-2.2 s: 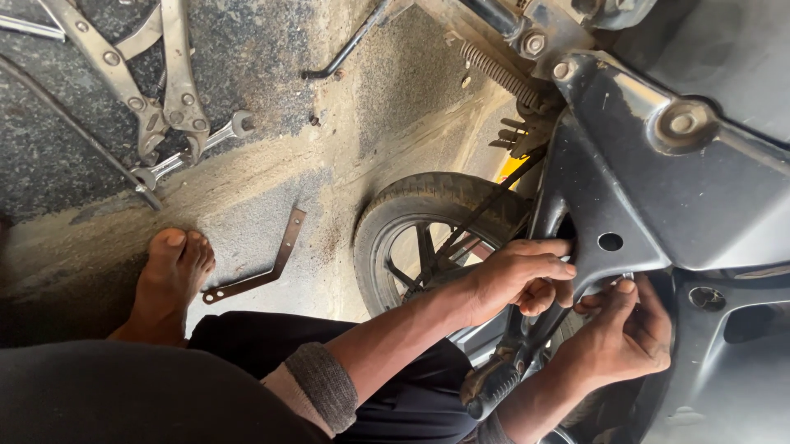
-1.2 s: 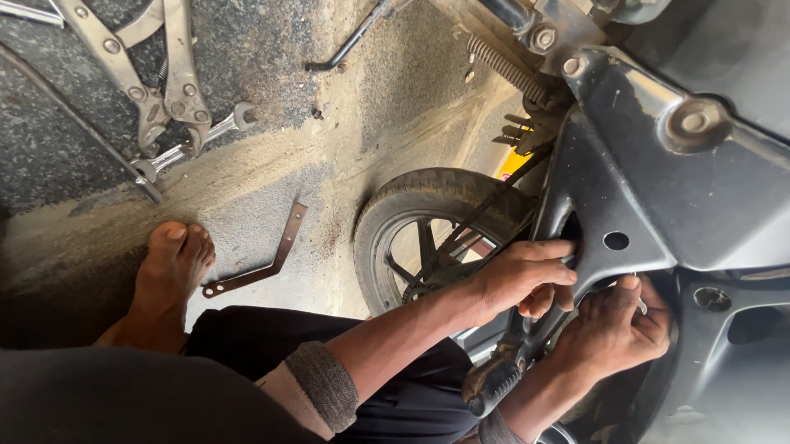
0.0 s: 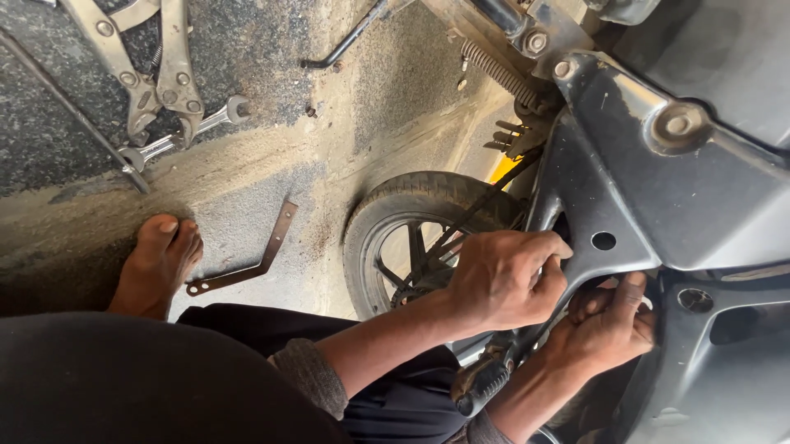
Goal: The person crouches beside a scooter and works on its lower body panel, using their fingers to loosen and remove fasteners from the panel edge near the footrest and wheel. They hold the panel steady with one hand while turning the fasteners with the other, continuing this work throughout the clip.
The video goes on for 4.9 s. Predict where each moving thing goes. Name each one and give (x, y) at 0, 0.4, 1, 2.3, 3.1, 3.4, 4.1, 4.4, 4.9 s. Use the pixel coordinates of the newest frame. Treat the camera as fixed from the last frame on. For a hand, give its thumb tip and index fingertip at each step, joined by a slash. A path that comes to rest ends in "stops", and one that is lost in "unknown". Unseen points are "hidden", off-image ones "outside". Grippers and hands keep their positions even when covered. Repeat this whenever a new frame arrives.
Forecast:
left hand: (553, 260)/(559, 251) (548, 264)/(558, 251) (546, 266)/(557, 259) (557, 282)/(600, 246) (558, 256)/(559, 249) (571, 253)/(564, 252) (579, 257)/(573, 254) (574, 249)/(568, 250) (585, 254)/(575, 255)
right hand: (643, 276)/(605, 297) (626, 274)/(604, 279) (631, 277)/(611, 281) (610, 283)/(602, 273) (602, 289)/(616, 280) (591, 301)/(601, 279) (595, 304)/(602, 290) (586, 313)/(615, 294) (605, 312)/(588, 274)

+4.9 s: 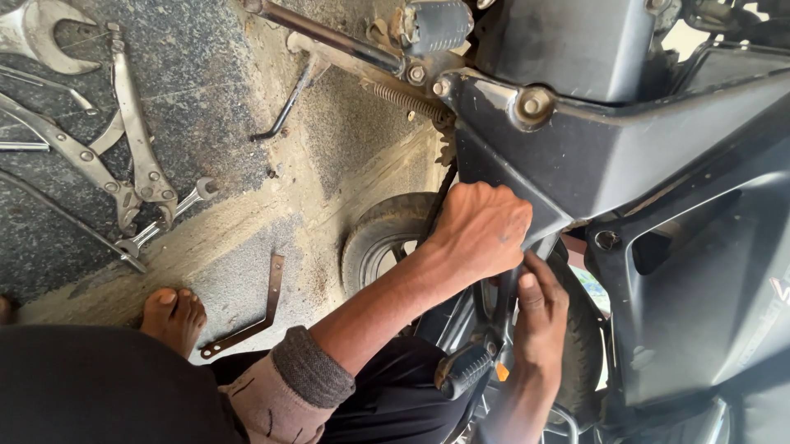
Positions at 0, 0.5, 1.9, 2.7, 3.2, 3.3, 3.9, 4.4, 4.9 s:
left hand: (504, 230)/(495, 233) (497, 225)/(491, 225) (505, 224)/(503, 222) (477, 250)/(464, 245) (482, 262)/(484, 231) (483, 263)/(483, 237) (492, 269)/(491, 246) (482, 268)/(496, 258) (486, 262)/(499, 226)
right hand: (530, 274)/(523, 248) (536, 269)/(521, 248) (527, 268)/(517, 248) (512, 264)/(507, 252) (523, 262)/(507, 255) (529, 261)/(508, 261) (534, 260)/(513, 258) (540, 248)/(524, 257) (535, 248)/(534, 241)

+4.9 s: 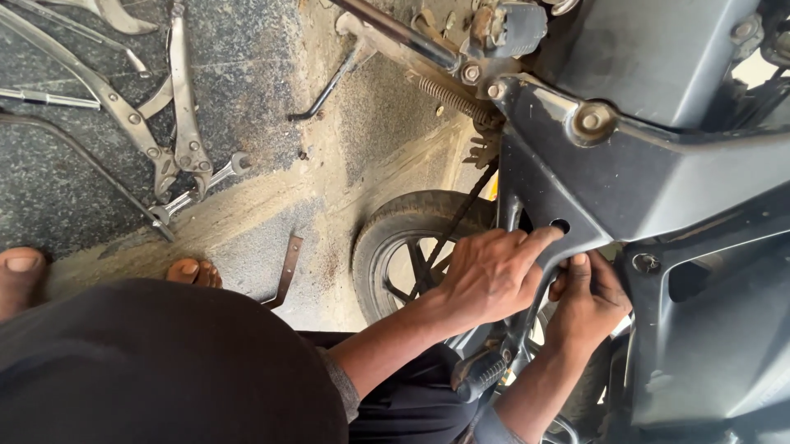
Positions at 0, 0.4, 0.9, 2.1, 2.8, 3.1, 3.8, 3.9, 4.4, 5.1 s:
left hand: (530, 261)/(551, 226) (533, 255)/(551, 222) (530, 245)/(538, 225) (538, 265)/(556, 219) (519, 267)/(545, 221) (543, 262)/(553, 220) (531, 260)/(548, 213) (532, 258)/(543, 217) (541, 254)/(533, 237) (540, 221)/(531, 223)
right hand: (579, 252)/(578, 246) (582, 251)/(579, 245) (600, 253)/(596, 243) (590, 256)/(587, 247) (588, 246)/(574, 256) (587, 239)/(574, 249) (606, 234)/(592, 235) (606, 236)/(596, 233) (596, 231)/(594, 239) (603, 247)/(584, 257)

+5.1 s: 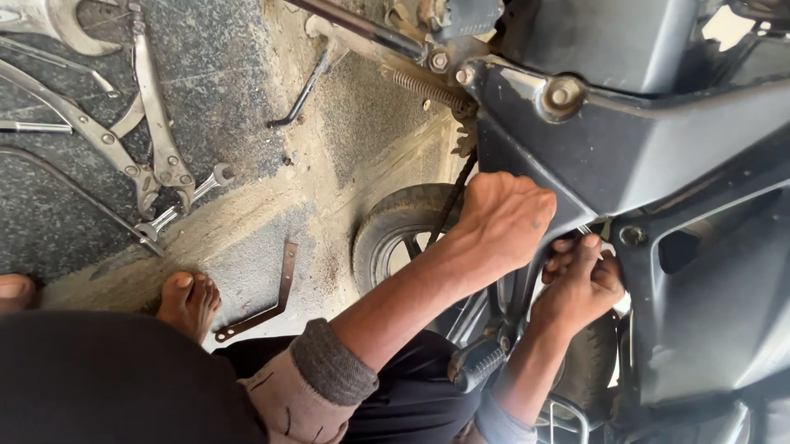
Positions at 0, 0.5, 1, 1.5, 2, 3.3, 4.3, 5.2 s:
left hand: (526, 215)/(517, 218) (538, 233)/(553, 214) (533, 232)/(556, 220) (526, 229)/(540, 217) (533, 242)/(556, 203) (513, 255)/(535, 207) (511, 258)/(537, 204) (523, 229)/(523, 215)
right hand: (596, 236)/(576, 248) (608, 235)/(600, 235) (601, 247)/(590, 254) (601, 237)/(597, 239) (600, 235)/(600, 239) (589, 226)/(565, 251) (594, 222)/(560, 247) (561, 228)/(555, 239)

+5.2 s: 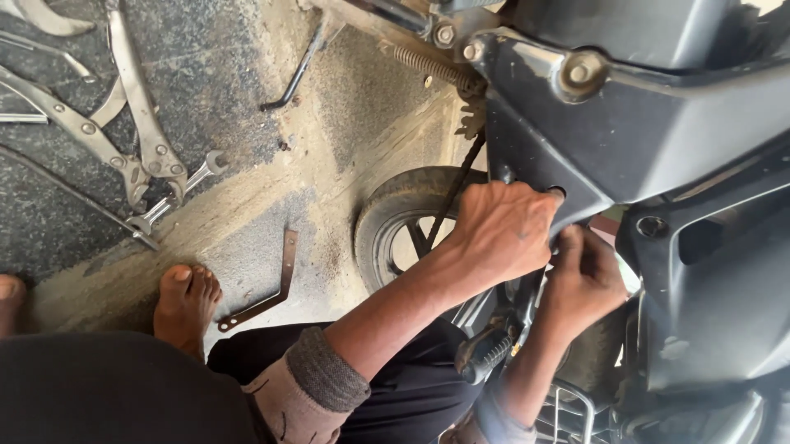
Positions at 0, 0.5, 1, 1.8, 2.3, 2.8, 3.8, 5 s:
left hand: (537, 228)/(536, 214) (552, 234)/(539, 211) (532, 231)/(550, 196) (336, 180)/(348, 150) (342, 138)/(342, 135) (342, 142)/(344, 140) (530, 243)/(548, 203) (517, 253)/(527, 227)
right hand: (575, 227)/(568, 238) (563, 240)/(553, 238) (571, 237)/(542, 249) (578, 249)/(541, 253) (561, 248)/(539, 250) (562, 252)/(544, 253) (580, 256)/(569, 263) (572, 237)/(572, 231)

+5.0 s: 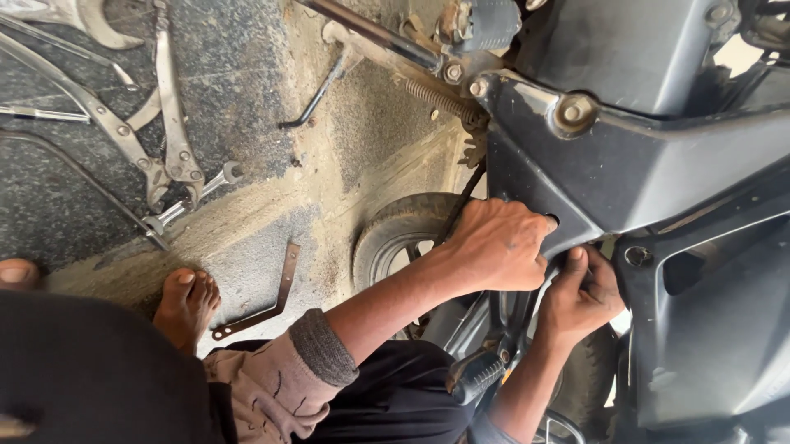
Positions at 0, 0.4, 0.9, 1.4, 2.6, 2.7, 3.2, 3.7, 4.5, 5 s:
left hand: (526, 259)/(536, 235) (525, 256)/(552, 218) (529, 256)/(552, 230) (528, 257)/(554, 220) (523, 280)/(545, 223) (524, 287)/(540, 232) (526, 274)/(542, 222) (518, 254)/(541, 222) (528, 245)/(525, 237) (525, 245)/(523, 240)
right hand: (581, 247)/(581, 243) (592, 259)/(584, 247) (606, 257)/(601, 252) (601, 250)/(590, 257) (589, 259)/(587, 259) (588, 259)/(584, 261) (597, 252)/(577, 268) (604, 258)/(566, 271) (572, 253)/(550, 278) (571, 261)/(567, 262)

